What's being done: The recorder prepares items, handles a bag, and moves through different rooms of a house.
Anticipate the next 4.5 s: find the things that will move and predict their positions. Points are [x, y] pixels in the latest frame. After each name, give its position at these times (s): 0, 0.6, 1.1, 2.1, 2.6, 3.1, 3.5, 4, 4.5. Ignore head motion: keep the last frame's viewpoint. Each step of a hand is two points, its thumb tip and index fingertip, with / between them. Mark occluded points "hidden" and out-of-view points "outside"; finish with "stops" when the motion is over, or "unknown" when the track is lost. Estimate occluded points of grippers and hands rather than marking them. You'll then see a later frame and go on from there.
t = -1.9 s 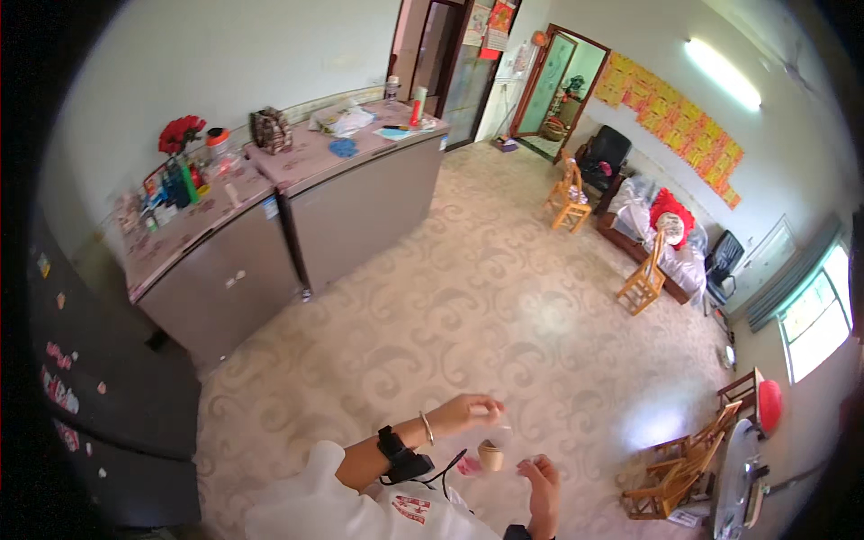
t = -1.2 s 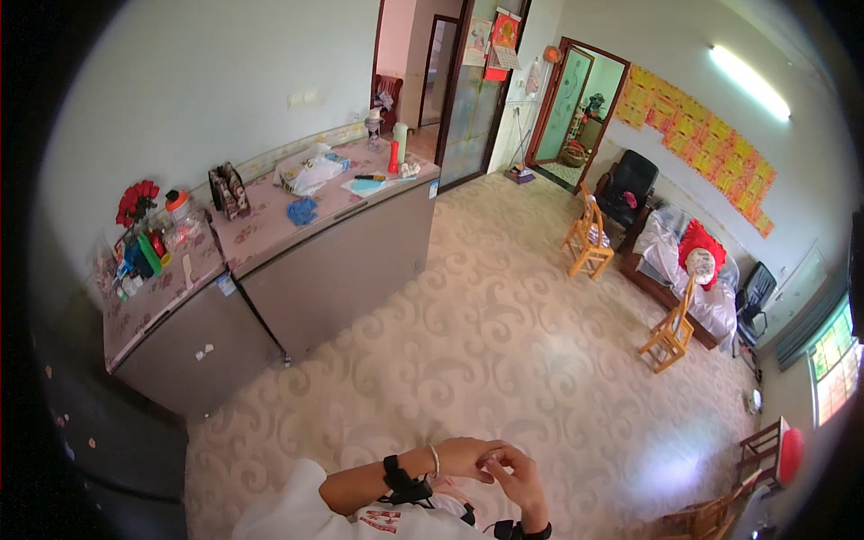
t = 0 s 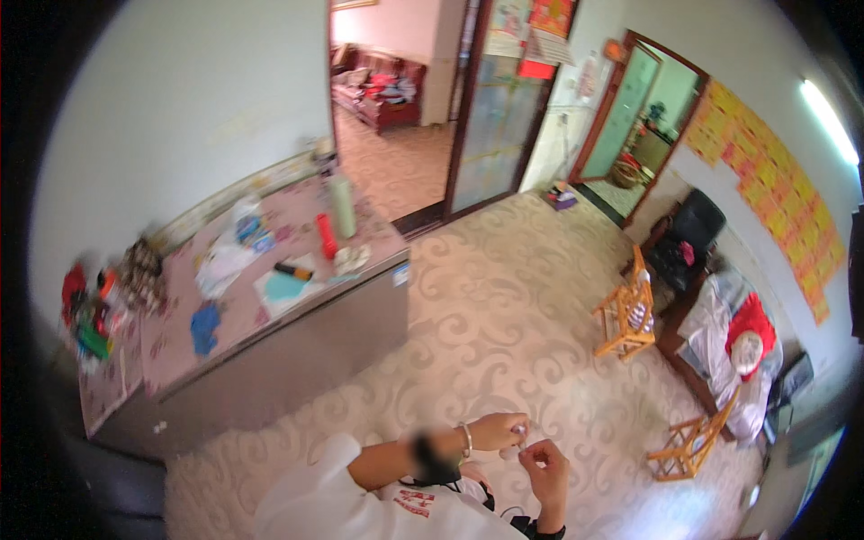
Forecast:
clear plastic bag with a paper cup inside: [512, 444] [544, 316] [577, 249] [612, 176] [629, 172] [626, 155] [633, 149] [642, 155] [645, 164]
left hand: [524, 439]/[523, 436] [545, 304]/[553, 299] [584, 227]/[592, 225] [612, 170]/[614, 170] [625, 158]/[626, 159] [625, 145]/[626, 146] [631, 140]/[632, 140] [638, 141]/[639, 142] [641, 145]/[641, 147]
right hand: [526, 452]/[530, 450] [557, 296]/[552, 282] [587, 237]/[583, 232] [622, 174]/[623, 174] [637, 165]/[637, 166] [634, 151]/[634, 152] [639, 146]/[639, 147] [652, 158]/[653, 159] [652, 160]/[652, 162]

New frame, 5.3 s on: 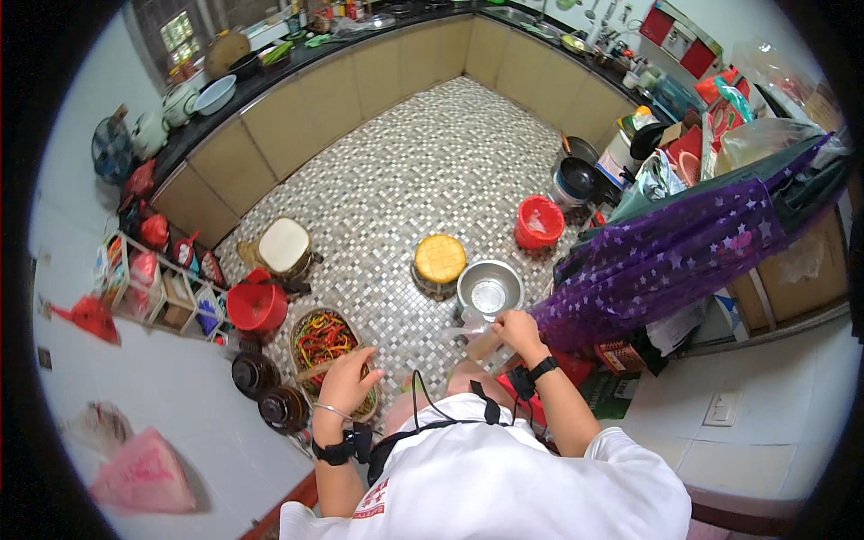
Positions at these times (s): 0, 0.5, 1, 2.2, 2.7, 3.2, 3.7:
clear plastic bag with a paper cup inside: [481, 340] [516, 252] [542, 201] hidden hidden hidden hidden
left hand: [382, 374]/[374, 352] [371, 292]/[363, 277] [383, 230]/[379, 218] [497, 428]/[513, 428] [545, 528]/[552, 527] outside outside
right hand: [496, 327]/[498, 324] [543, 232]/[547, 236] [523, 250]/[524, 255] [403, 456]/[401, 458] [423, 502]/[419, 498] [471, 538]/[468, 534] outside

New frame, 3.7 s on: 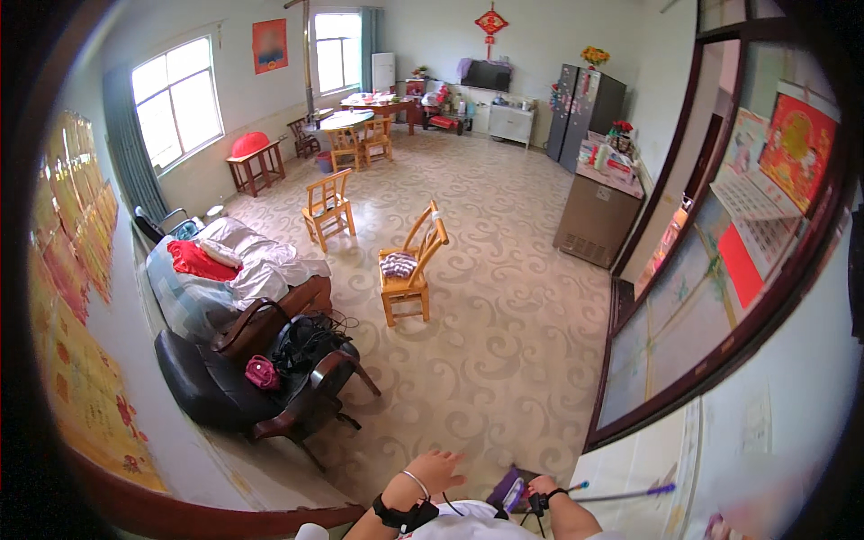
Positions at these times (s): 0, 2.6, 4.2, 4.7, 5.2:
left hand: [459, 479]/[456, 456] [499, 163]/[497, 162] [553, 140]/[557, 142] [575, 146]/[580, 149] [582, 172]/[591, 176]
right hand: [519, 484]/[519, 487] [538, 226]/[539, 229] [577, 151]/[578, 151] [583, 153]/[587, 154] [592, 169]/[604, 172]

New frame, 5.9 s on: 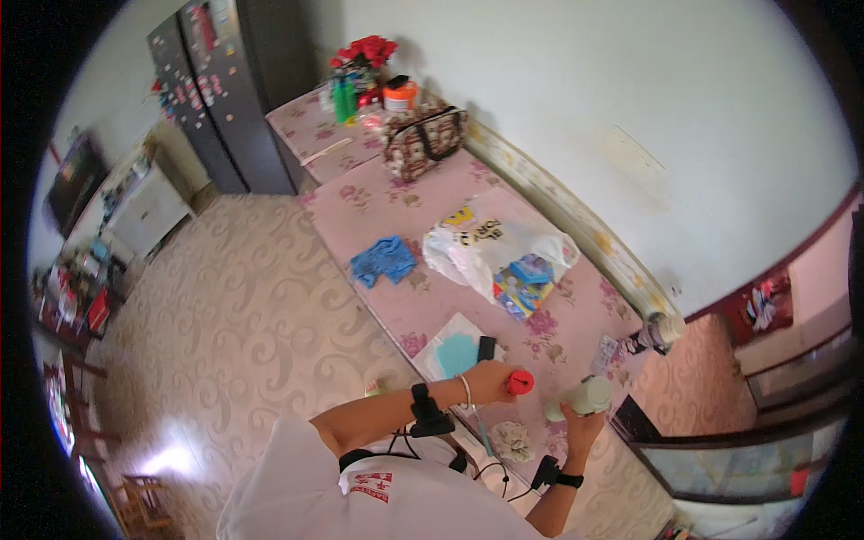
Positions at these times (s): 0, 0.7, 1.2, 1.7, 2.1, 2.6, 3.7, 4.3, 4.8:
small red bottle: [520, 383] [274, 304] [202, 284] [214, 196] [219, 160] [226, 125] [296, 100] [317, 105] [308, 97]
pale green thermos: [583, 398] [383, 289] [265, 214] [267, 137] [276, 121] [324, 103] stops
left hand: [514, 401]/[520, 380] [289, 321]/[288, 303] [216, 293]/[213, 282] [222, 205]/[221, 197] [225, 169]/[226, 162] [229, 134]/[231, 126] [296, 107]/[302, 101] [318, 111]/[323, 106] [315, 101]/[318, 84]
right hand: [566, 404]/[593, 389] [376, 308]/[399, 284] [261, 232]/[277, 207] [259, 150]/[275, 130] [269, 131]/[286, 117] [318, 111]/[332, 104] [317, 122]/[333, 114] [279, 178]/[284, 181] [279, 182]/[285, 184]

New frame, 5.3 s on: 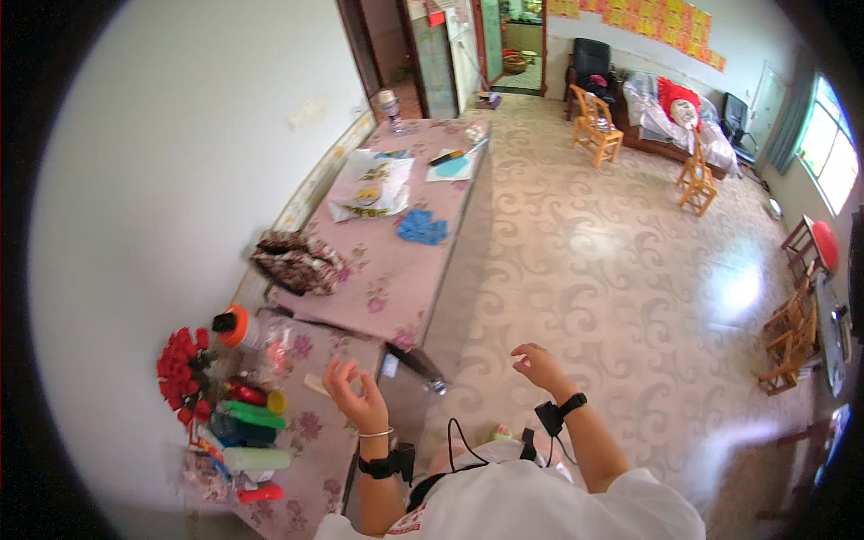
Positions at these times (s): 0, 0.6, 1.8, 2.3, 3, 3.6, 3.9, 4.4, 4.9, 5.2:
silver pill blister pack: hidden hidden [407, 130] [407, 130] [407, 130] [437, 101] [455, 99] [473, 105] [470, 116] [468, 117]
left hand: [358, 373]/[347, 365] [521, 214]/[521, 208] [504, 126]/[502, 128] [479, 104]/[475, 106] [484, 117]/[480, 120] [462, 109]/[459, 112] [456, 104]/[453, 109] [464, 115]/[463, 117] [468, 124]/[462, 129] [467, 123]/[459, 132]
right hand: [515, 369]/[515, 358] [614, 308]/[615, 303] [539, 130]/[535, 129] [512, 113]/[510, 115] [410, 156]/[401, 152] [449, 103]/[445, 108] [466, 101]/[452, 107] [448, 131]/[442, 132] [441, 144]/[438, 143] [442, 143]/[437, 143]

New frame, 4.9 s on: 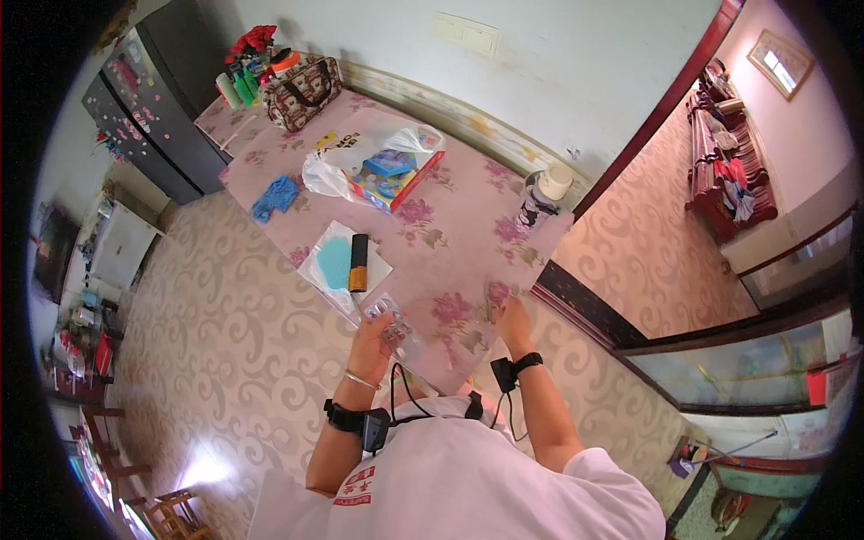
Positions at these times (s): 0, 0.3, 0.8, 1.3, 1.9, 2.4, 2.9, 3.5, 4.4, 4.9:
purple cartoon water bottle with cream cap: [543, 198] [543, 198] [543, 198] [543, 198] [543, 202] [473, 313] [203, 351] [144, 270] [147, 169] [175, 121]
silver pill blister pack: [393, 325] [402, 324] [408, 333] [423, 341] [394, 373] [361, 368] [225, 408] [162, 351] [142, 221] [158, 180]
small scissors: [491, 300] [496, 304] [471, 315] [397, 326] [358, 361] [319, 372] [191, 399] [142, 343] [124, 213] [142, 177]
left hand: [385, 316]/[389, 304] [396, 319]/[387, 297] [404, 325]/[411, 321] [417, 330]/[415, 337] [385, 362]/[389, 369] [355, 359]/[359, 362] [228, 396]/[236, 399] [165, 349]/[173, 349] [140, 209]/[147, 214] [156, 178]/[163, 183]
right hand: [496, 309]/[503, 305] [497, 309]/[506, 303] [483, 315]/[483, 314] [466, 296]/[474, 282] [528, 210]/[559, 200] [475, 318]/[493, 290] [237, 368]/[239, 335] [160, 295]/[166, 265] [163, 181]/[170, 178] [188, 131]/[194, 130]

